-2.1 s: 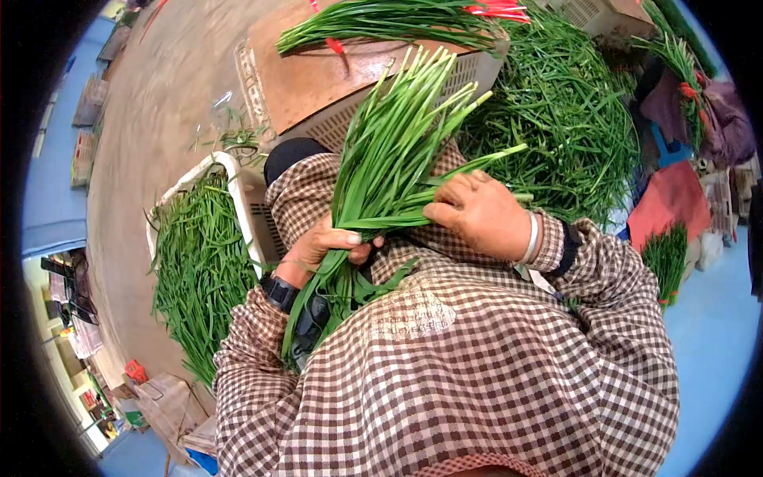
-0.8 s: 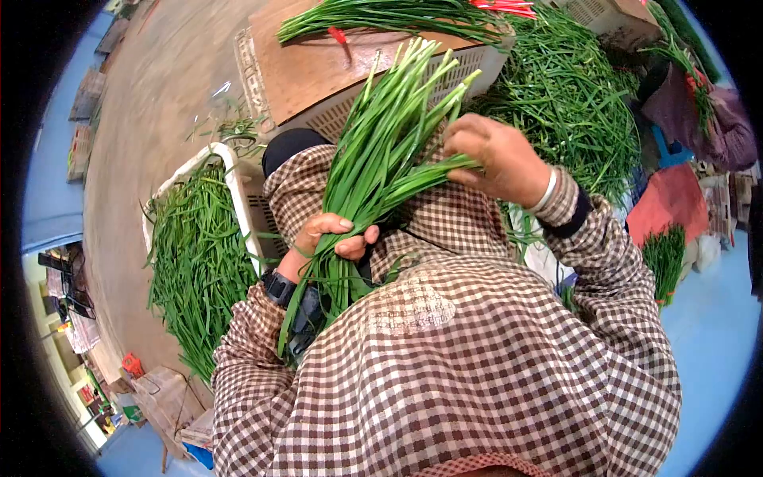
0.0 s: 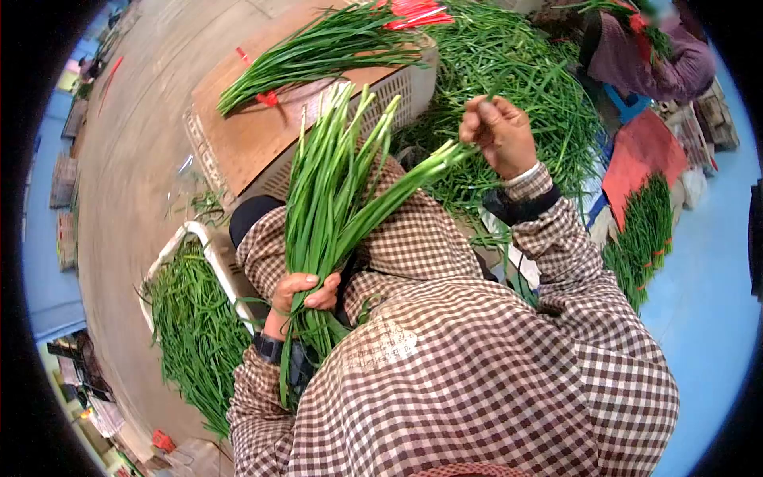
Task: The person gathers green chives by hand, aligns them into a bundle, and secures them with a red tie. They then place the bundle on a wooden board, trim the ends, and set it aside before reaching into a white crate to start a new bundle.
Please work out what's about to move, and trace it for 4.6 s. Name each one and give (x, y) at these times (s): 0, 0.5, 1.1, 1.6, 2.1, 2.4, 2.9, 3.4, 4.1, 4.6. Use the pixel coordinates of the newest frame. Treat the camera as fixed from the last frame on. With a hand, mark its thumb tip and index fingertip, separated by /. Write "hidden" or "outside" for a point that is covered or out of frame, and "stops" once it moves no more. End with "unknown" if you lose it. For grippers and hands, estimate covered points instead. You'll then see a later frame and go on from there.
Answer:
bunch of green chives: (324, 215) (327, 215) (342, 214) (361, 219) (369, 183) (350, 140) (139, 198) (264, 128) (255, 122) (278, 109)
left hand: (312, 273)/(329, 281) (316, 274)/(330, 281) (341, 298)/(350, 276) (349, 301)/(362, 283) (187, 281)/(177, 265) (362, 304)/(374, 245) (126, 231)/(190, 128) (287, 148)/(311, 125) (275, 135)/(287, 100) (264, 145)/(314, 120)
right hand: (485, 99)/(471, 104) (526, 142)/(543, 139) (411, 102)/(381, 99) (423, 107)/(396, 99) (488, 88)/(485, 95) (476, 35)/(469, 44) (292, 339)/(266, 342) (324, 215)/(298, 211) (329, 140)/(331, 130) (313, 168)/(314, 161)

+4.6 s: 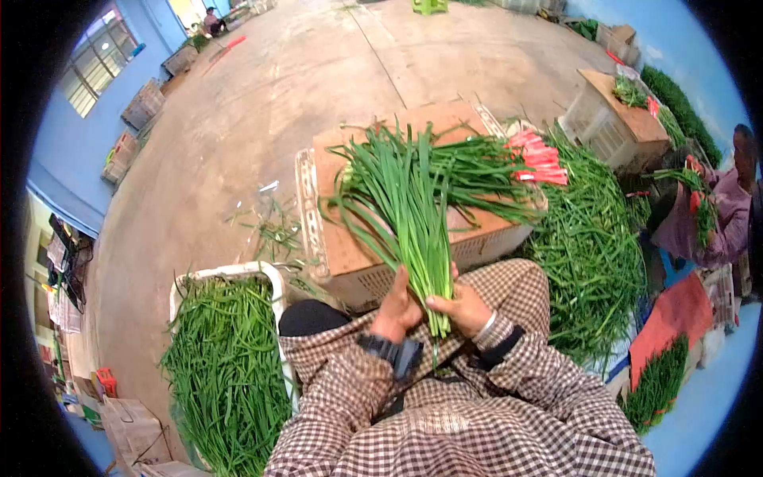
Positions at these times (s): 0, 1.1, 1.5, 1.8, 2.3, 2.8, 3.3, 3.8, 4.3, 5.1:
bunch of green chives: (415, 227) (406, 235) (404, 231) (403, 229) (411, 227) (411, 234) (411, 235) (409, 235) (410, 240) (413, 249)
single long chive leaf: hidden hidden hidden hidden (457, 100) (580, 92) (655, 186) hidden hidden hidden
left hand: (399, 262)/(441, 252) (433, 290)/(447, 277) (444, 292)/(446, 283) (445, 293)/(443, 282) (442, 293)/(442, 284) (440, 294)/(440, 285) (441, 294)/(441, 288) (444, 294)/(442, 284) (436, 287)/(440, 279) (420, 281)/(445, 269)
right hand: (427, 298)/(424, 286) (417, 154)/(407, 150) (395, 137)/(406, 135) (403, 136)/(411, 137) (453, 32)/(461, 43) (651, 29)/(651, 32) (716, 150)/(721, 163) (419, 180)/(420, 176) (428, 170)/(432, 174) (435, 250)/(449, 248)

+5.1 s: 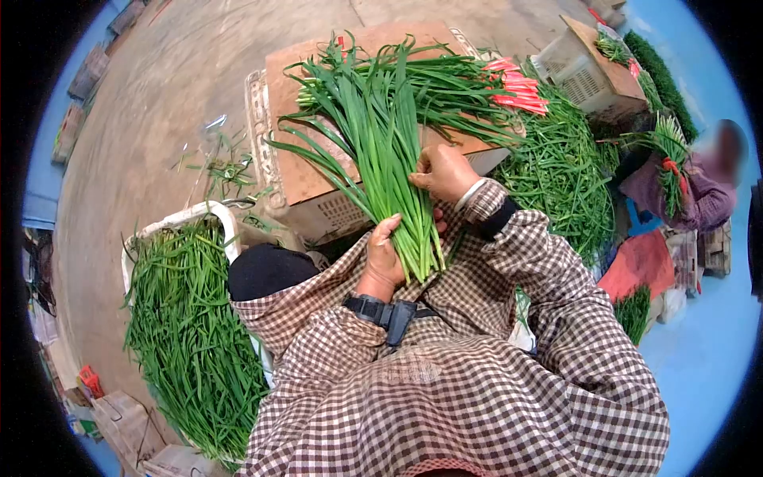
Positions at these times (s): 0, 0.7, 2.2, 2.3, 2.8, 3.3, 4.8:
left hand: (397, 210)/(425, 197) (398, 211)/(416, 206) (412, 212)/(417, 206) (411, 213)/(415, 209) (408, 216)/(411, 214) (417, 222)/(416, 215) (397, 212)/(427, 203)
right hand: (413, 175)/(427, 173) (418, 169)/(422, 158) (409, 160)/(414, 167) (409, 170)/(415, 167) (406, 250)/(404, 241) (496, 126)/(494, 123) (420, 117)/(417, 110)

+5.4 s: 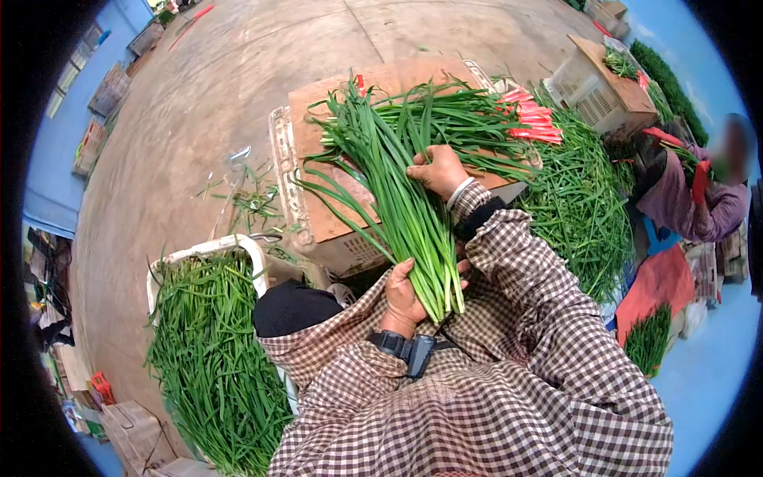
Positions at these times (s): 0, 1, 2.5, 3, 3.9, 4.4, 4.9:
bunch of green chives: (408, 212) (407, 211) (400, 216) stops
small handful of chive leaves: (432, 167) (478, 174) (448, 172) (434, 178) (433, 173) (432, 185) (432, 175)
left hand: (411, 255)/(445, 237) (431, 251)/(435, 253) (404, 249)/(436, 234) (407, 251)/(428, 240) stops
right hand: (410, 166)/(419, 161) (457, 178)/(462, 186) (444, 159)/(439, 156) (402, 195)/(411, 191) (415, 186)/(426, 185) (410, 196)/(408, 194) (399, 194)/(411, 191)

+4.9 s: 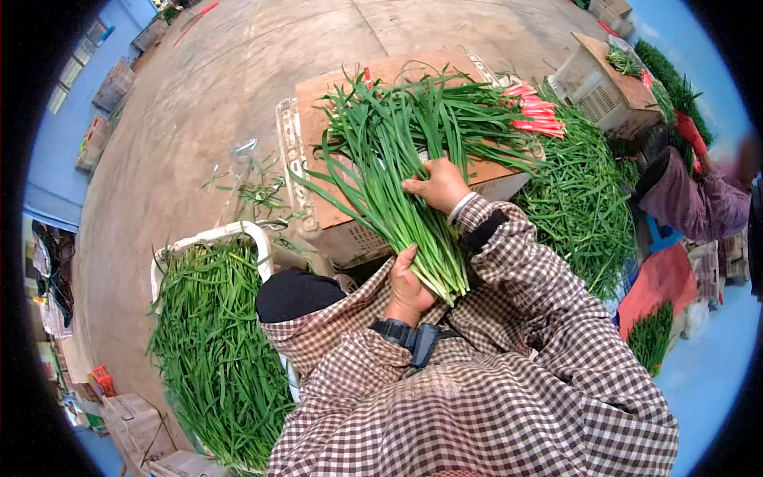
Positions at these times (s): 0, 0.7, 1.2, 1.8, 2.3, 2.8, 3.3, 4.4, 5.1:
bunch of green chives: (402, 207) (403, 204) (404, 205) (403, 205) (403, 205) (404, 202) (409, 204) (401, 199) (409, 194)
small handful of chive leaves: (439, 165) (438, 163) (439, 161) (438, 161) (441, 160) (440, 157) (438, 156) (451, 187) (524, 141)
left hand: (413, 242)/(432, 229) (431, 245)/(441, 238) (420, 243)/(436, 234) (417, 242)/(436, 231) (416, 240)/(441, 228) (419, 240)/(443, 229) (431, 234)/(440, 230) (432, 238)/(434, 237) (435, 243)/(449, 238)
right hand: (407, 182)/(418, 180) (416, 176)/(417, 171) (416, 179)/(423, 172) (412, 180)/(419, 173) (415, 168)/(419, 169) (420, 168)/(425, 165) (417, 165)/(424, 165) (430, 196)/(435, 187) (522, 125)/(516, 122)

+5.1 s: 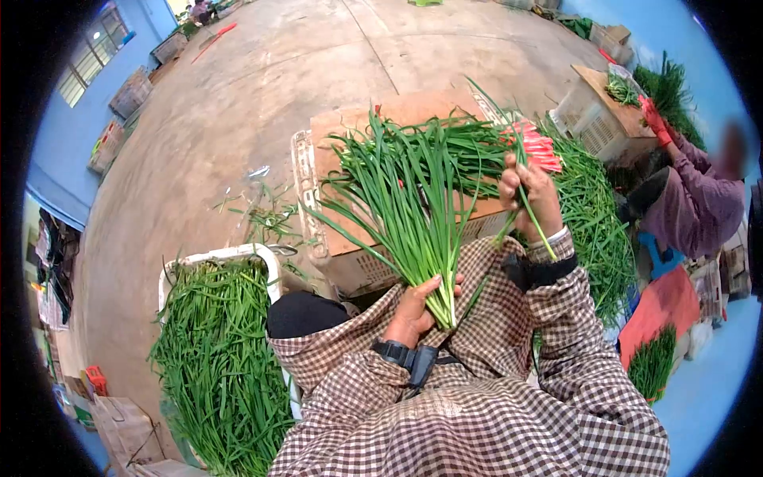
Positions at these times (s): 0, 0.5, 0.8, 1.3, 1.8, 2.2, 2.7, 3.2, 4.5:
small handful of chive leaves: (520, 176) (445, 188) (425, 178) (423, 176) (449, 177) (452, 180) (448, 201) (514, 175) (448, 173)
left hand: (438, 273)/(451, 269) (428, 271)/(451, 266) (426, 272)/(447, 265) (427, 266)/(444, 263) (427, 265)/(443, 264) (425, 263)/(442, 263) (425, 266)/(441, 262) (420, 265)/(445, 260) (436, 270)/(442, 266)
right hand: (518, 162)/(512, 159) (428, 184)/(427, 182) (407, 178)/(408, 176) (402, 181)/(406, 181) (429, 177)/(436, 179) (437, 176)/(440, 175) (432, 198)/(431, 201) (512, 142)/(505, 140) (427, 169)/(432, 168)

